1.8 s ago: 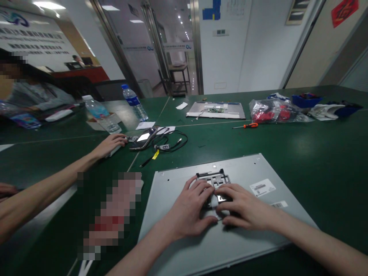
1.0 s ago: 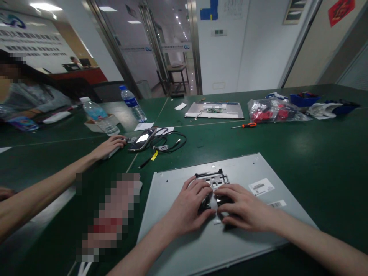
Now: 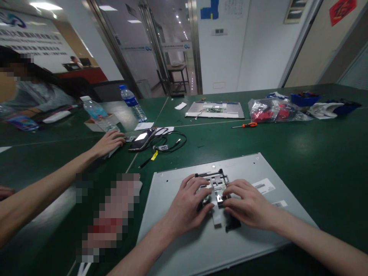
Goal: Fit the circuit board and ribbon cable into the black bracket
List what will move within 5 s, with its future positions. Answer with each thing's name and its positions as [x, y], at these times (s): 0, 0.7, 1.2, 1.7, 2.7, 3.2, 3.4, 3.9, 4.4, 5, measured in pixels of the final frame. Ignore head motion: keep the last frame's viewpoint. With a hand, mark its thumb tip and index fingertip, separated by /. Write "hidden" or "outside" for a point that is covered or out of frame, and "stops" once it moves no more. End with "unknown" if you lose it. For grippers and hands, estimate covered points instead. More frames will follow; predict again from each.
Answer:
left hand: [211, 203]/[214, 195] [207, 196]/[215, 193] [211, 204]/[217, 195] [212, 208]/[218, 195] [212, 207]/[219, 193] [210, 201]/[214, 199] stops
right hand: [227, 209]/[224, 208] [218, 227]/[214, 212] [219, 228]/[214, 212] [219, 230]/[216, 217] [221, 236]/[221, 227] [222, 233]/[221, 227] [222, 234]/[221, 228] [222, 233]/[221, 226] [222, 231]/[222, 225] [223, 230]/[223, 225]

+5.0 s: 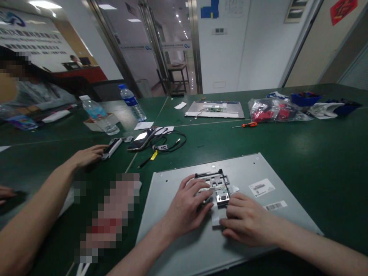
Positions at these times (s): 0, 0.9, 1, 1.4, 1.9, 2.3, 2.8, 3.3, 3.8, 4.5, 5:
left hand: [210, 202]/[216, 195] [210, 204]/[216, 197] [212, 205]/[217, 198] [212, 205]/[218, 201] stops
right hand: [222, 231]/[223, 226] [223, 229]/[221, 225] [223, 228]/[222, 225] [222, 229]/[221, 225] [220, 227]/[215, 216] [221, 227]/[218, 218] [223, 218]/[221, 217] [225, 215]/[223, 215] [224, 217]/[220, 213] [221, 225]/[216, 215] [221, 227]/[215, 217]

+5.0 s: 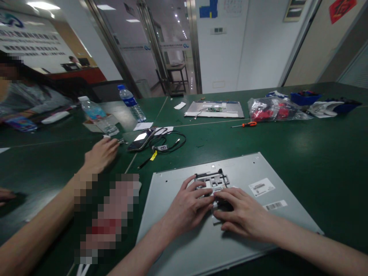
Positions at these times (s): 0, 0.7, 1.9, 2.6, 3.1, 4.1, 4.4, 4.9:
left hand: [213, 204]/[217, 201] [212, 210]/[219, 196] [214, 215]/[216, 196] [213, 215]/[216, 196] [215, 218]/[218, 195] [215, 215]/[216, 197] stops
right hand: [221, 227]/[215, 217] [223, 219]/[214, 209] [222, 225]/[216, 218] [222, 220]/[213, 213] [222, 220]/[212, 209] [222, 220]/[215, 215] [222, 221]/[213, 216] [222, 226]/[214, 219]

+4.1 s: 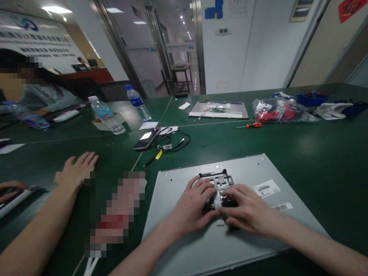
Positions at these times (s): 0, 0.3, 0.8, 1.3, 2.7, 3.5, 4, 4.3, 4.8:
white flat ribbon cable: [218, 205] [218, 205] [219, 206] [219, 207] [220, 211] [219, 207] [220, 209] stops
left hand: [219, 214]/[221, 196] [219, 213]/[222, 194] [218, 211]/[222, 194] [218, 212]/[223, 194] [217, 213]/[222, 194] [215, 204]/[221, 198] [216, 207]/[222, 197] [215, 204]/[223, 195] [214, 201]/[222, 196]
right hand: [226, 220]/[219, 214] [226, 220]/[217, 215] [226, 225]/[218, 218] [228, 226]/[222, 221] [237, 192]/[233, 193] [227, 227]/[221, 219] [227, 228]/[220, 221] [230, 216]/[221, 209] [229, 224]/[218, 215]

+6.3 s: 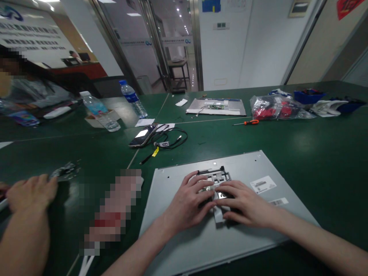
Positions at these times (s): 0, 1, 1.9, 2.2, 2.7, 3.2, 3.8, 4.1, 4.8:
right hand: [225, 216]/[212, 205] [227, 213]/[218, 209] [225, 216]/[217, 208] [228, 209]/[214, 204] [230, 205]/[215, 198] [226, 215]/[215, 211] [225, 220]/[219, 216] [225, 220]/[219, 214] [226, 214]/[215, 210]

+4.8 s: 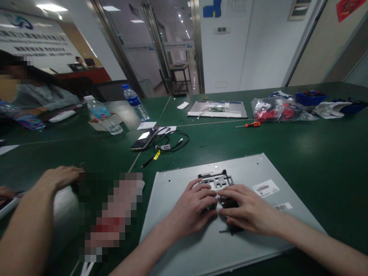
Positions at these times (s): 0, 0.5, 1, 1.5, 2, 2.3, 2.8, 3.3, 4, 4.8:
left hand: [217, 211]/[219, 207] [217, 210]/[220, 210] [217, 212]/[219, 209] [217, 209]/[219, 209] [218, 211]/[220, 206] [218, 212]/[219, 205] [216, 210]/[218, 202] [215, 205]/[221, 197] [215, 206]/[219, 202] [218, 207]/[221, 206]
right hand: [229, 220]/[217, 215] [229, 222]/[220, 218] [228, 221]/[222, 218] [228, 220]/[224, 220] [228, 220]/[220, 216] [228, 221]/[219, 218] [228, 218]/[225, 217] [229, 221]/[219, 216] [228, 222]/[220, 219] [228, 221]/[222, 218]

